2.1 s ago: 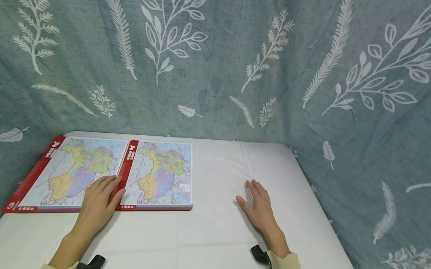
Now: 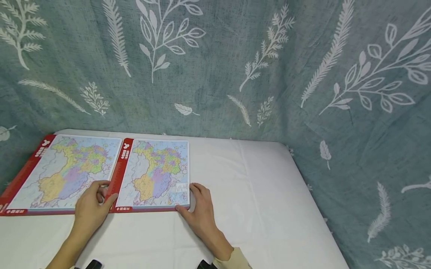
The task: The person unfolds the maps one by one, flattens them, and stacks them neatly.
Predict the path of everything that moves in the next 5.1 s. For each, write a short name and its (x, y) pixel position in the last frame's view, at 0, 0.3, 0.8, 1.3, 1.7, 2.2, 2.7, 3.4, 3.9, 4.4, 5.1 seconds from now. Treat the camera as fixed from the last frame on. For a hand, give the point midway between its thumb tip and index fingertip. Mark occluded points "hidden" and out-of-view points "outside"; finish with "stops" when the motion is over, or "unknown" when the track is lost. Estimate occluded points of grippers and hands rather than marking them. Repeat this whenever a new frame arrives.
red-edged folding map of China: (152, 174) (152, 174) (153, 172) (159, 170) (160, 169) (164, 169) (170, 168) (178, 168) (188, 168) (193, 167) (197, 167)
right hand: (190, 193) (191, 191) (194, 189) (202, 188) (204, 189) (208, 189) (219, 190) (229, 190) (236, 190) (239, 190) (247, 190)

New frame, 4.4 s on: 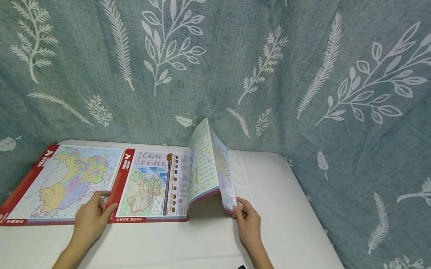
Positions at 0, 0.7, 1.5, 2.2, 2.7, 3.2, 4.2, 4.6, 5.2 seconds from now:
red-edged folding map of China: (193, 176) (196, 176) (200, 177) (204, 177) (206, 177) (207, 178) stops
right hand: (238, 200) (246, 200) (256, 200) (267, 199) (275, 201) (276, 201) (275, 200) (278, 200) (284, 201)

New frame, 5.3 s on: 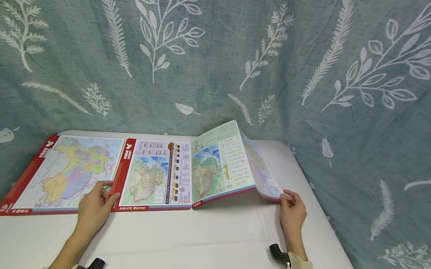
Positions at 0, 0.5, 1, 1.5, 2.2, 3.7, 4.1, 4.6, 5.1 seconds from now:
left hand: (125, 186) (126, 186) (125, 186) (125, 186) (125, 187) (120, 185) (119, 185) (117, 185) (114, 185)
right hand: (287, 190) (289, 191) (294, 192) (301, 193) (310, 195) (263, 185) (245, 183) (226, 182) (207, 182)

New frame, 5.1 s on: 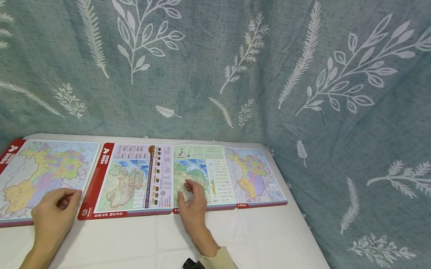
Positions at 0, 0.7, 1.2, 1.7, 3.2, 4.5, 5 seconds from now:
left hand: (89, 190) (79, 189) (71, 189) (63, 188) (15, 194) outside outside
right hand: (189, 184) (161, 190) (150, 191) (139, 193) (103, 201) (84, 207) (92, 204)

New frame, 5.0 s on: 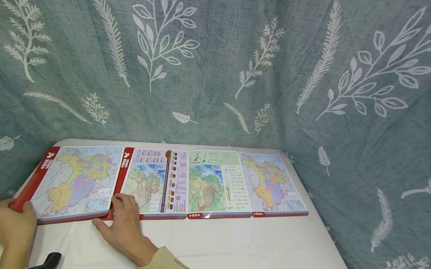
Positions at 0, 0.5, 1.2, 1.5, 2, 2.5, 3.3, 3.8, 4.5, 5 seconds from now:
red-edged folding map of China: (70, 182) (76, 183) (89, 185) (97, 184) (106, 184) (116, 186) (133, 185) (140, 183) (145, 182) (146, 182)
left hand: (29, 200) (34, 199) (45, 197) (53, 196) (67, 195) (80, 195) (103, 195) (113, 195) (120, 196) (120, 195)
right hand: (112, 205) (119, 205) (131, 205) (138, 206) (147, 205) (157, 206) (174, 204) (180, 204) (186, 204) (186, 205)

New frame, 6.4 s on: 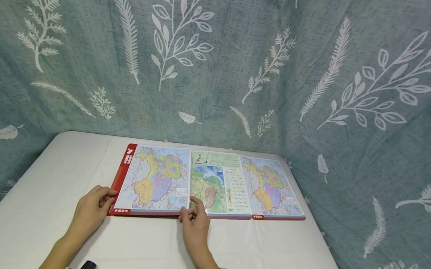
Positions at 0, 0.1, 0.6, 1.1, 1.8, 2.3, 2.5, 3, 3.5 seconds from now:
red-edged folding map of China: (152, 179) (153, 179) (158, 176) (164, 174) (170, 173) (176, 173) (178, 173) (180, 173) (185, 174)
right hand: (192, 199) (192, 199) (199, 197) (207, 197) (214, 197) (222, 198) (224, 198) (226, 198) (231, 198)

